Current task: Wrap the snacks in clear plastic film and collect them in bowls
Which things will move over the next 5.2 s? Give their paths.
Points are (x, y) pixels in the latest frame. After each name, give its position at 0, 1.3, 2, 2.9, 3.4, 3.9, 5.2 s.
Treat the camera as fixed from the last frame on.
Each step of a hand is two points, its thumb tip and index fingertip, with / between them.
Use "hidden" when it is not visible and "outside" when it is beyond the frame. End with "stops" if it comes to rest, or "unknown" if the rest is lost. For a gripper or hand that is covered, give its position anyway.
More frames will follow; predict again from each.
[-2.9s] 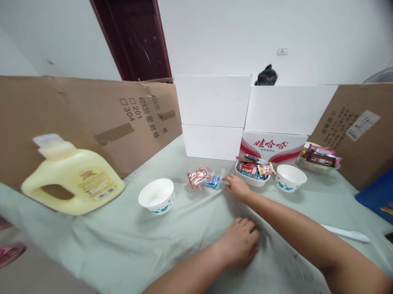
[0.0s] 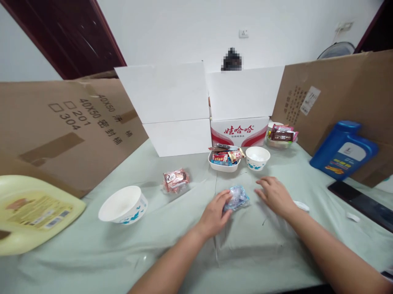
blue snack packet: (236, 198) (237, 204) (236, 203) (230, 197) (231, 175) (222, 157) (227, 155)
clear plastic film: (237, 197) (234, 202) (233, 189) (236, 216) (232, 208) (225, 201) (233, 202)
left hand: (229, 211)/(233, 196) (212, 195)/(215, 195) (217, 203)/(222, 201) (225, 234)/(223, 203) (228, 235)/(225, 206) (228, 235)/(224, 207) (207, 214)/(211, 191)
right hand: (256, 192)/(255, 185) (256, 190)/(252, 187) (251, 197)/(248, 199) (243, 201)/(233, 193) (239, 174)/(234, 168) (227, 155)/(222, 151) (254, 191)/(257, 192)

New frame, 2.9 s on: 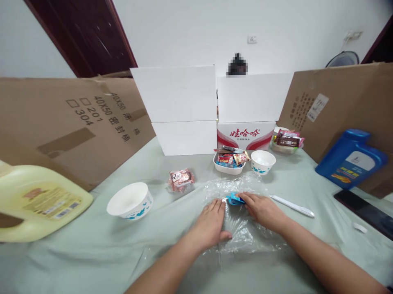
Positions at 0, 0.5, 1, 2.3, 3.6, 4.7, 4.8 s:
blue snack packet: (235, 199) (236, 178) (227, 159) (233, 158) stops
clear plastic film: (239, 219) (236, 210) (230, 203) (238, 204) (235, 201) (232, 201) (232, 201)
left hand: (229, 237)/(227, 205) (231, 237)/(228, 208) (231, 237)/(227, 209) (212, 214)/(216, 192) (212, 194)/(211, 192) (202, 193)/(203, 194) (202, 193)/(202, 193)
right hand: (247, 205)/(238, 195) (244, 176)/(239, 171) (232, 157)/(227, 154) (259, 195)/(261, 196) (259, 199)/(258, 194) (263, 194)/(259, 186) (262, 193)/(258, 186)

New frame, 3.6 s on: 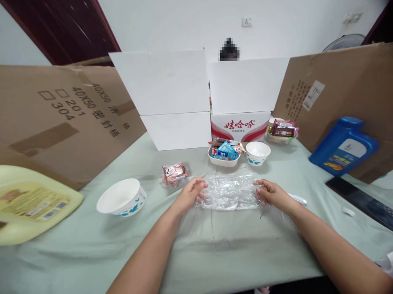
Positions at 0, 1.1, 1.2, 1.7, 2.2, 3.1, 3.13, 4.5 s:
left hand: (206, 187)/(206, 185) (197, 187)/(198, 188) (197, 186)/(197, 187) (197, 186)/(195, 186) (216, 198)/(216, 185) (194, 210)/(198, 210) (194, 209)/(198, 209) (226, 210)/(228, 197)
right hand: (254, 190)/(253, 185) (258, 185)/(253, 178) (256, 184)/(253, 177) (255, 181)/(255, 175) (239, 198)/(239, 182) (263, 204)/(259, 206) (263, 204)/(260, 205) (252, 205)/(250, 210)

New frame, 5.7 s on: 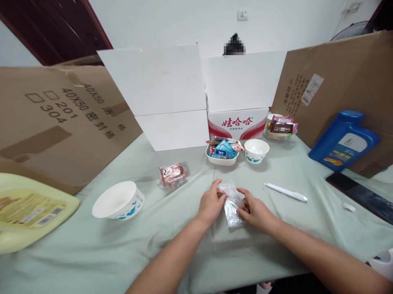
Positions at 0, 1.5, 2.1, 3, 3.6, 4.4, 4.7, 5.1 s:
red-brown snack packet: (173, 173) (173, 173) (173, 173) (173, 173) (173, 173) (238, 201) stops
clear plastic film: (232, 204) (238, 207) (235, 201) (255, 150) (255, 149) hidden hidden hidden
clear plastic film: (173, 175) (173, 175) (173, 175) (173, 175) (173, 175) (235, 198) stops
white utility knife: (286, 192) (286, 192) (286, 192) (286, 192) (286, 192) (265, 182) (272, 184) (287, 189)
left hand: (225, 195)/(221, 180) (233, 215)/(238, 212) (225, 206)/(237, 204) (225, 205)/(228, 206) (191, 179)/(190, 172) (233, 218)/(235, 214) (228, 209)/(230, 198) (235, 212)/(232, 196)
right hand: (240, 211)/(236, 189) (243, 228)/(241, 232) (238, 193)/(239, 195) (255, 155)/(251, 154) (253, 149)/(255, 146) (265, 184)/(263, 182) (250, 202)/(245, 201) (242, 209)/(240, 184)

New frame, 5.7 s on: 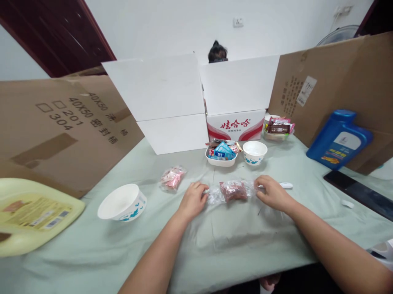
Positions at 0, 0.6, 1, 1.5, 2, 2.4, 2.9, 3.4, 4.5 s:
red-brown snack packet: (234, 191) (234, 192) (234, 193) (234, 193) (231, 185) (234, 130) (231, 135) (232, 144) (232, 144)
clear plastic film: (228, 193) (231, 193) (237, 211) (238, 213) (246, 212) (243, 208) (237, 213) (230, 218) (225, 203)
left hand: (207, 193)/(210, 190) (211, 194)/(217, 191) (217, 235)/(222, 234) (213, 199)/(213, 184) (225, 233)/(229, 205) (228, 237)/(226, 200) unknown
right hand: (260, 189)/(256, 188) (251, 188)/(247, 186) (264, 228)/(260, 223) (248, 196)/(243, 181) (239, 182)/(236, 183) (241, 128)/(236, 129) (225, 128)/(228, 130) (228, 212)/(225, 189) (259, 234)/(252, 233)

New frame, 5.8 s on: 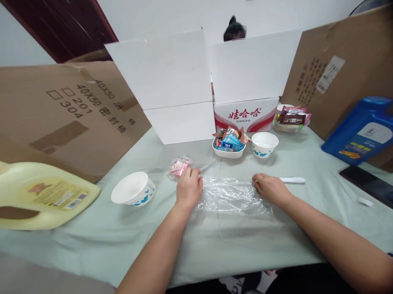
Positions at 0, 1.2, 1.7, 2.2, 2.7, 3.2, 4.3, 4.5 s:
clear plastic film: (230, 195) (229, 192) (230, 187) (233, 188) (230, 185) (232, 187) (252, 211) (253, 209)
left hand: (201, 179)/(202, 176) (206, 215)/(207, 208) (200, 189)/(202, 189) (205, 181)/(204, 176) (210, 185)/(211, 179) (210, 184)/(212, 176) (239, 222)/(255, 222) (239, 225)/(259, 228)
right hand: (255, 182)/(255, 182) (262, 211)/(255, 203) (264, 188)/(261, 192) (264, 184)/(261, 181) (256, 211)/(247, 191) (262, 200)/(259, 202) (257, 219)/(250, 224) (250, 190)/(249, 190)

